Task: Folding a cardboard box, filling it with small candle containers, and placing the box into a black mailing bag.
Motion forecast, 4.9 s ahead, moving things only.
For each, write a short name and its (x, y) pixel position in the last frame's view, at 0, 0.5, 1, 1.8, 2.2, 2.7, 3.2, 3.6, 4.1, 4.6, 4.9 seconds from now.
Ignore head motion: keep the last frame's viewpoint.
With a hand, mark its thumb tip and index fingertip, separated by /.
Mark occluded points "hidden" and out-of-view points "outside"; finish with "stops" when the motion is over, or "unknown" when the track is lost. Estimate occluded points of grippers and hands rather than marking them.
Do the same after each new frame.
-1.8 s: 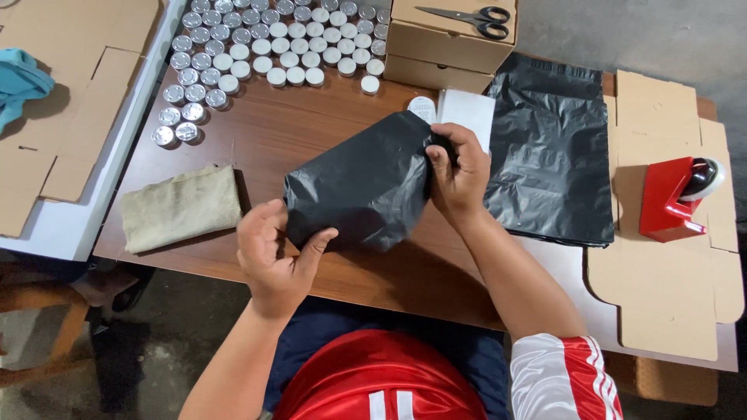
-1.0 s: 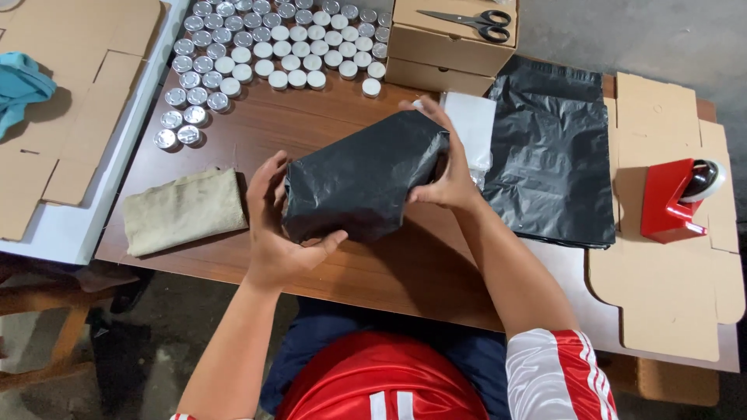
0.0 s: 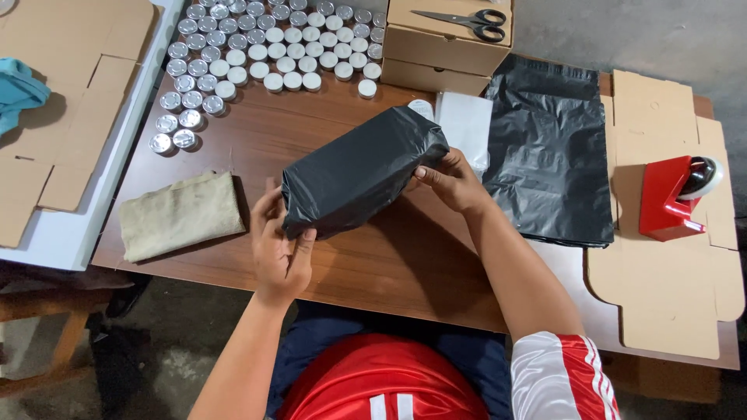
box wrapped in black mailing bag: (362, 170) (357, 171) (377, 226) (380, 225) (380, 224) (380, 225) (394, 223) stops
piece of clear tape: hidden hidden hidden hidden hidden hidden hidden hidden hidden (708, 231) (686, 238)
left hand: (305, 223)/(298, 228) (291, 209)/(294, 200) (308, 209)/(317, 213) (379, 206)/(372, 180) (369, 199)/(372, 198) (372, 209)/(373, 204) (397, 229)/(388, 205) stops
right hand: (410, 174)/(406, 170) (416, 178)/(415, 177) (433, 199)/(437, 209) (441, 189)/(437, 202) (426, 190)/(443, 187) (400, 195)/(397, 189) (429, 209)/(431, 208) (737, 214)/(721, 234) (705, 216)/(702, 219) (714, 230)/(722, 242) (683, 237)/(686, 242)

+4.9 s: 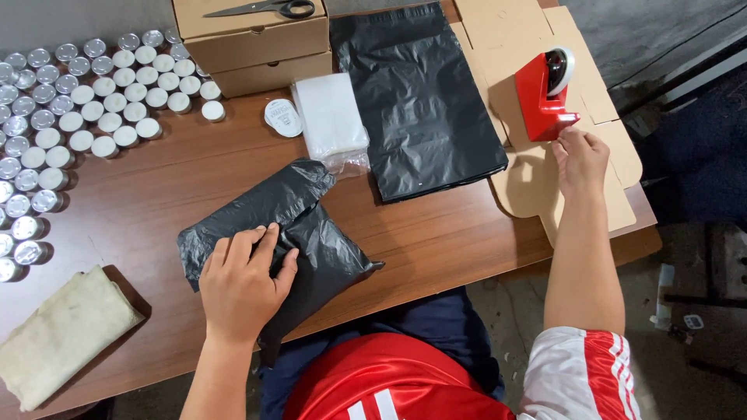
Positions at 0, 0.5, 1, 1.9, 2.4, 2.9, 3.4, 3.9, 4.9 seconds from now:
box wrapped in black mailing bag: (278, 249) (276, 247) (275, 251) (275, 252) (272, 255) (281, 255) (288, 255) (262, 238) (275, 240)
piece of clear tape: (565, 129) (536, 145) (267, 225) hidden hidden hidden hidden hidden hidden
left hand: (292, 247)/(274, 227) (287, 249)/(273, 231) (271, 255)/(268, 238) (269, 261)/(254, 228) (268, 262)/(254, 232) (247, 256)/(209, 226) (228, 248)/(188, 226) (178, 227)/(172, 195) (211, 228)/(164, 197)
right hand: (562, 130)/(566, 133) (528, 146)/(530, 148) (273, 221)/(273, 209) (295, 232)/(303, 222) (364, 264)/(374, 250) (290, 216)/(280, 179) (295, 215)/(298, 177) (293, 198)/(291, 168) (301, 208)/(297, 172)

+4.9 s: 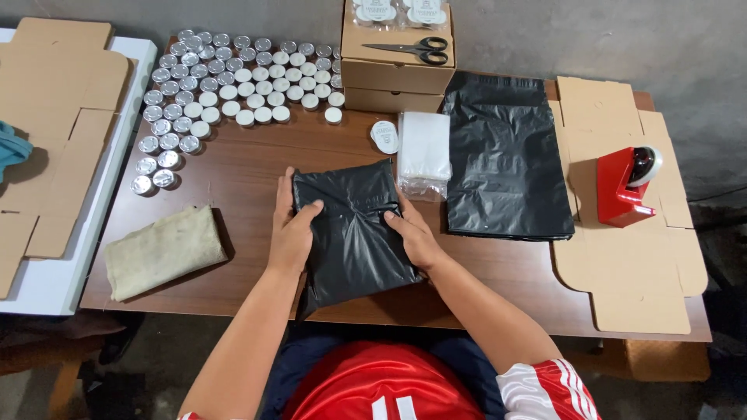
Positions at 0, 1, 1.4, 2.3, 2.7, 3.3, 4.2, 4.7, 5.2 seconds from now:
box wrapped in black mailing bag: (354, 232) (342, 233) (341, 227) (330, 214) stops
left hand: (319, 203)/(289, 168) (397, 308)/(420, 291) (337, 276)/(272, 219) (310, 255)/(253, 214) (305, 254)/(250, 215) (312, 256)/(255, 214) stops
right hand: (385, 212)/(389, 182) (384, 223)/(394, 195) (383, 227)/(399, 198) (525, 200)/(527, 174) unknown

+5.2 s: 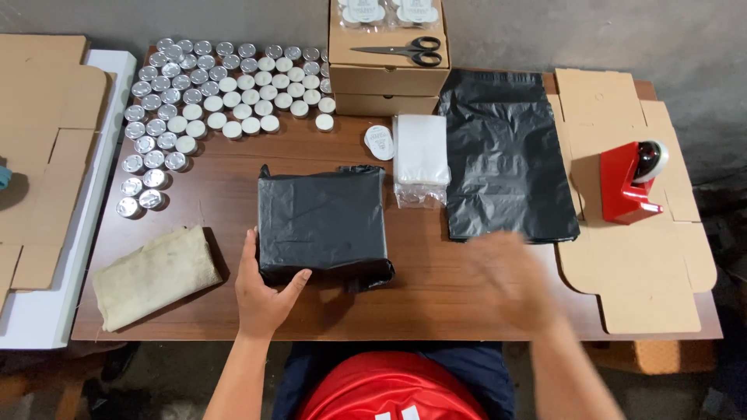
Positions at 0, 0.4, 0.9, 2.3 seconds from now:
right hand: (478, 269)/(475, 249) (436, 276)/(438, 269) stops

